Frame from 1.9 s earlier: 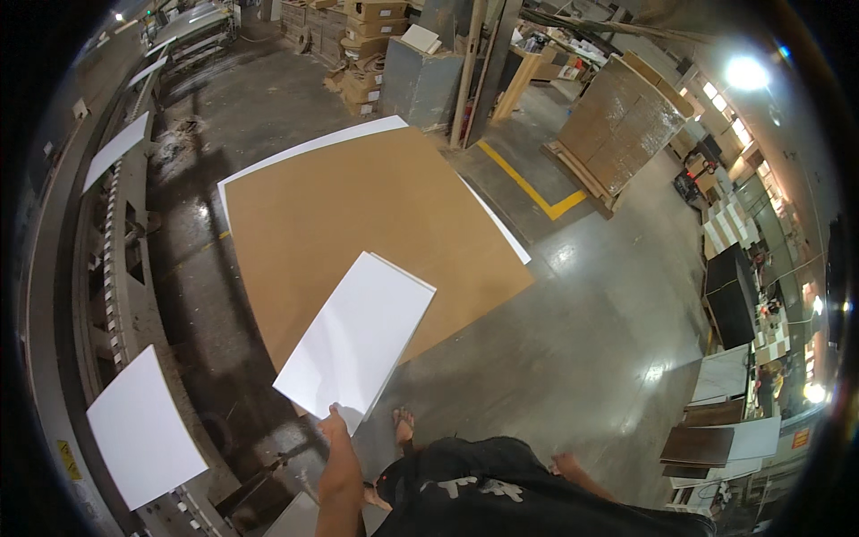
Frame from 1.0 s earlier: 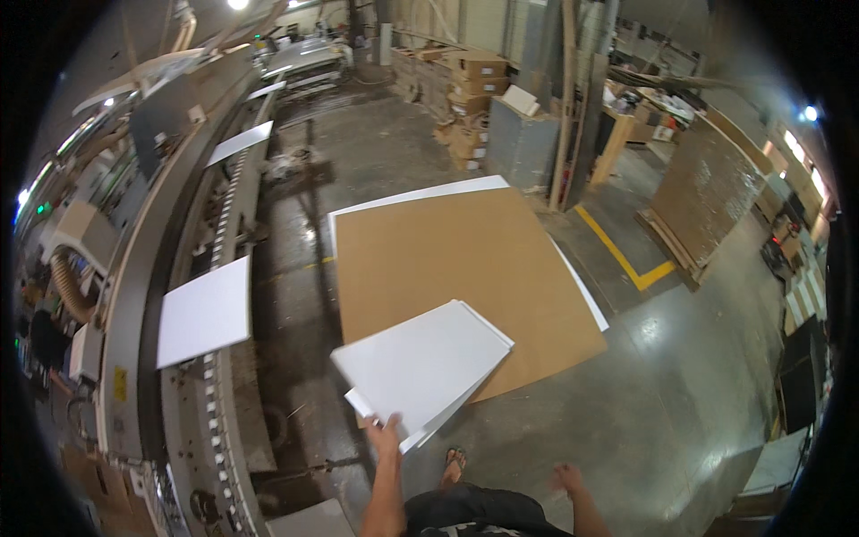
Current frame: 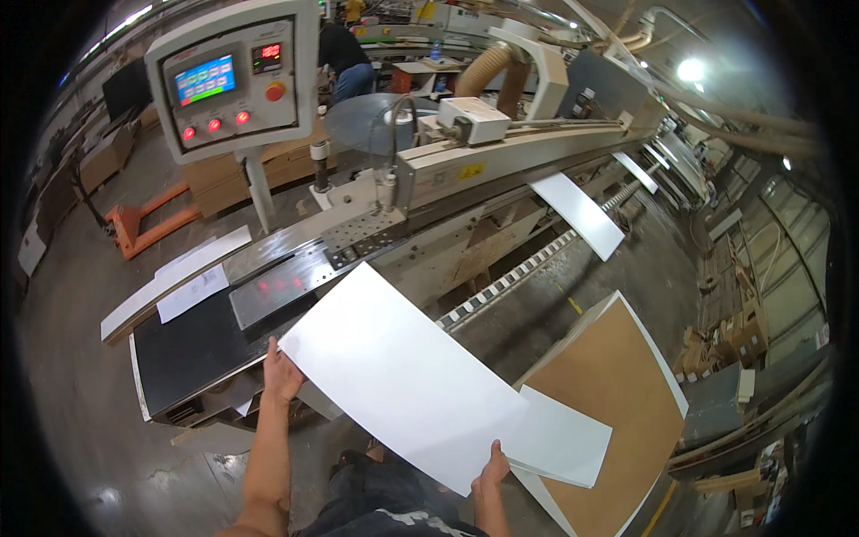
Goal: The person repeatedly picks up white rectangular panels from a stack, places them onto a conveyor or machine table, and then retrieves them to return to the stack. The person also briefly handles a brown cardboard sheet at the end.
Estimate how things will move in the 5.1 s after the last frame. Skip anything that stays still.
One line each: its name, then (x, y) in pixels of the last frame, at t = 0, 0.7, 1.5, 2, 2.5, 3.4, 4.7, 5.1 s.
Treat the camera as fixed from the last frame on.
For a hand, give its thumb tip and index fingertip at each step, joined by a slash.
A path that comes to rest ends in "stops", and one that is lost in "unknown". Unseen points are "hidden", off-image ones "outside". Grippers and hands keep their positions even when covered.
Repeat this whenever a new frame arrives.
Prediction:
white rectangular panel: (400, 376) (368, 343) (431, 319) (610, 194) stops
white rectangular panel: (561, 436) (561, 436) (561, 436) (561, 436) (562, 440) (569, 434) (379, 365) (367, 347)
left hand: (275, 337)/(303, 334) (310, 317)/(297, 314) (362, 285)/(345, 278) (477, 345)/(471, 326) (497, 436)/(476, 431) (510, 440)/(504, 425) (292, 346)/(305, 338) (291, 323)/(298, 322)
right hand: (495, 442)/(489, 444) (423, 422)/(432, 416) (472, 372)/(473, 373) (487, 509)/(478, 514) outside outside (463, 432)/(468, 429) (424, 423)/(434, 418)

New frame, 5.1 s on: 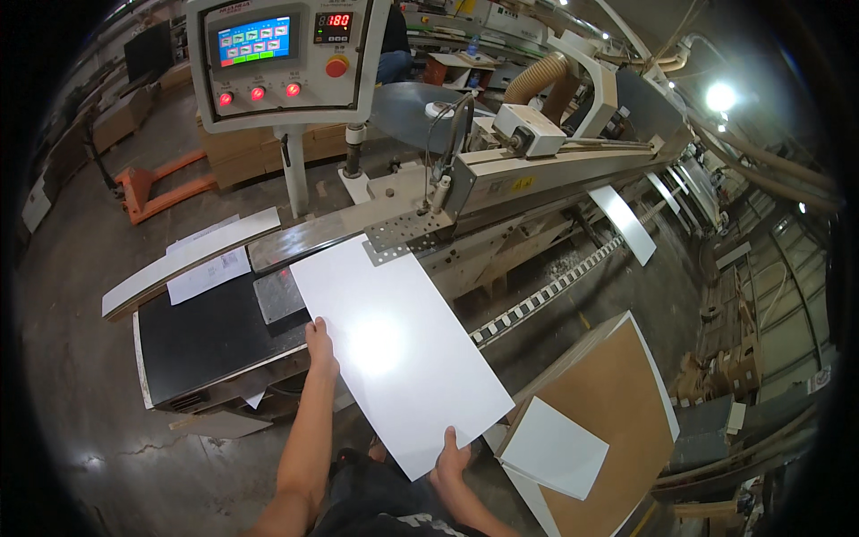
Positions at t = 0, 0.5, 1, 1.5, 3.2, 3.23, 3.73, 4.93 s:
white rectangular panel: (400, 352) (417, 344) (468, 326) (649, 212) stops
white rectangular panel: (554, 447) (554, 447) (554, 447) (554, 447) (599, 446) (600, 446) (501, 432) (392, 349)
left hand: (319, 319)/(325, 317) (339, 305)/(339, 303) (384, 275)/(382, 270) (531, 388)/(528, 373) (593, 442)/(591, 434) (594, 441)/(592, 434) (463, 431)/(449, 415) (335, 334)/(332, 330)
right hand: (449, 432)/(458, 427) (464, 419)/(474, 416) (497, 386)/(496, 388) (492, 532)/(487, 536) (570, 512)/(573, 509) (586, 494)/(591, 488) (563, 496)/(546, 488) (423, 449)/(420, 447)

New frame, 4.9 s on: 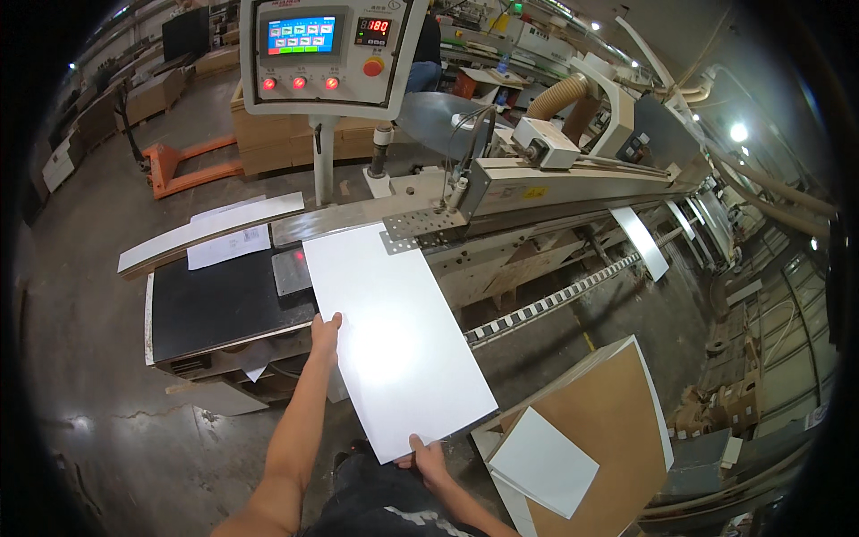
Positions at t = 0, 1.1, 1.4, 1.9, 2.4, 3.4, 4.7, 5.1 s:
white rectangular panel: (393, 338) (482, 310) (669, 237) stops
white rectangular panel: (544, 460) (544, 460) (544, 460) (532, 466) (532, 461) (484, 421) (400, 336) (422, 329)
left hand: (339, 314)/(337, 312) (438, 280)/(428, 275) (527, 405)/(524, 395) (486, 450)/(473, 441) (483, 448)/(475, 439) (436, 375)/(433, 375) (339, 319)/(336, 317) (366, 311)/(363, 309)
right hand: (411, 436)/(409, 435) (493, 436)/(486, 442) (479, 534)/outside outside outside (542, 486)/(528, 484) (436, 425)/(437, 427) (466, 407)/(463, 416)

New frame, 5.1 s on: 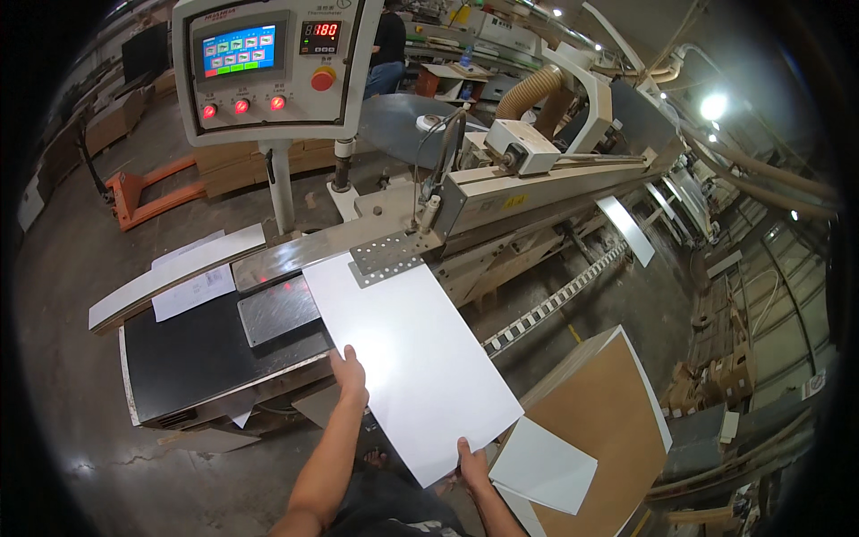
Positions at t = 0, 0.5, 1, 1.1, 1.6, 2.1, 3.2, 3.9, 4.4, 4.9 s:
white rectangular panel: (409, 362) (471, 349) (631, 254) stops
white rectangular panel: (544, 465) (544, 465) (544, 465) (544, 465) (528, 470) (535, 467) (456, 436) (382, 384) (382, 376) (438, 358)
left hand: (349, 347)/(345, 343) (388, 319)/(381, 322) (534, 382)/(531, 362) (553, 444)/(555, 426) (479, 466)/(467, 455) (483, 467)/(474, 458) (393, 428)/(393, 417) (315, 362)/(310, 348) (321, 338)/(304, 332) (372, 304)/(360, 295)
right hand: (463, 438)/(461, 444) (504, 419)/(493, 425) outside outside outside outside (531, 489)/(520, 487) (450, 461)/(464, 458) (440, 455)/(460, 452) (483, 408)/(496, 417)

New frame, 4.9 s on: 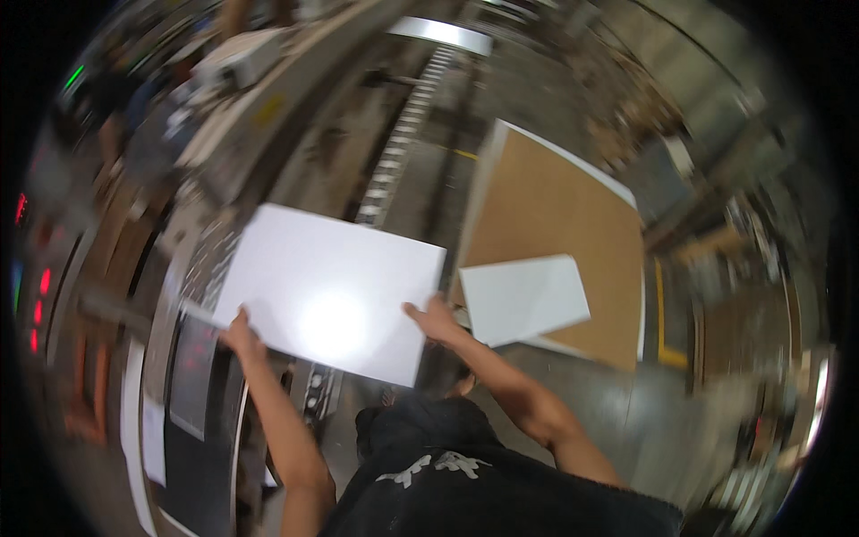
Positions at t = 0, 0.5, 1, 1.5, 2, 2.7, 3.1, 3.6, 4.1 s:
white rectangular panel: (333, 293) (377, 226) (466, 7) stops
white rectangular panel: (523, 299) (523, 299) (518, 298) (519, 298) (526, 290) (444, 338) (340, 353) (295, 356) (313, 326)
left hand: (238, 311)/(227, 312) (289, 248)/(269, 254) (456, 320)/(450, 332) (457, 324)/(435, 328) (480, 324)/(463, 318) (333, 362)/(325, 364) (241, 403)/(247, 385) (229, 380)/(224, 382) (237, 343)/(226, 353)
right hand: (400, 307)/(423, 300) (493, 376)/(494, 383) (525, 500)/(525, 506) (524, 508)/(519, 514) (514, 491)/(510, 494) (547, 352)/(532, 350) (458, 349)/(457, 343) (396, 382)/(403, 366) (404, 342)/(410, 329)

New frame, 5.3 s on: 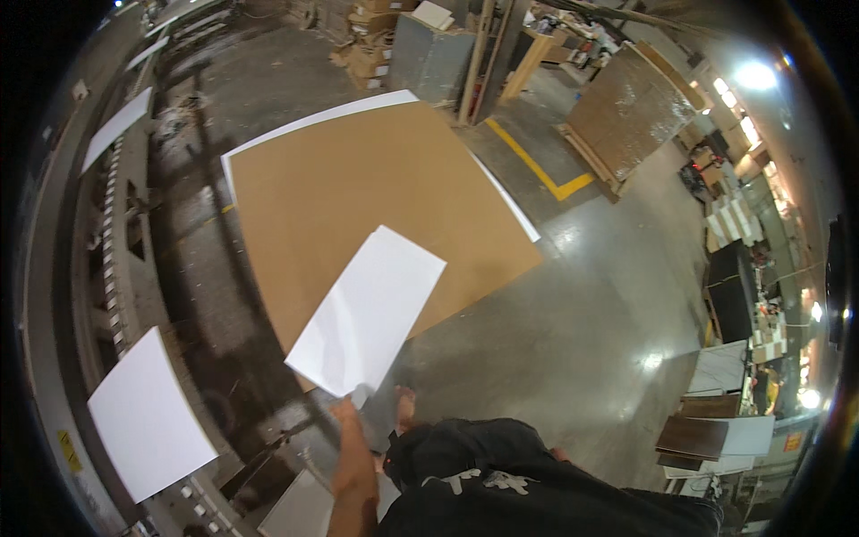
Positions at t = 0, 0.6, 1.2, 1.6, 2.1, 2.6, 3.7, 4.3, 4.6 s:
white rectangular panel: (365, 314) (360, 315) (318, 392) (289, 468) (264, 503) (250, 509) (176, 425) (126, 377) (126, 377)
white rectangular panel: hidden hidden (382, 280) (382, 280) (382, 280) (382, 280) (382, 280) (382, 280) (376, 321)
left hand: (344, 389)/(338, 390) (356, 387)/(339, 387) (275, 532)/(260, 523) outside outside outside (154, 520)/(164, 527) (340, 379)/(337, 383) (347, 390)/(352, 398)
right hand: (537, 458)/(537, 459) (527, 429)/(527, 430) (393, 312)/(401, 295) (369, 397)/(367, 394) (322, 502)/(314, 484) (309, 530)/(303, 511) (359, 457)/(367, 450) (497, 492)/(498, 495) (499, 507)/(497, 513)

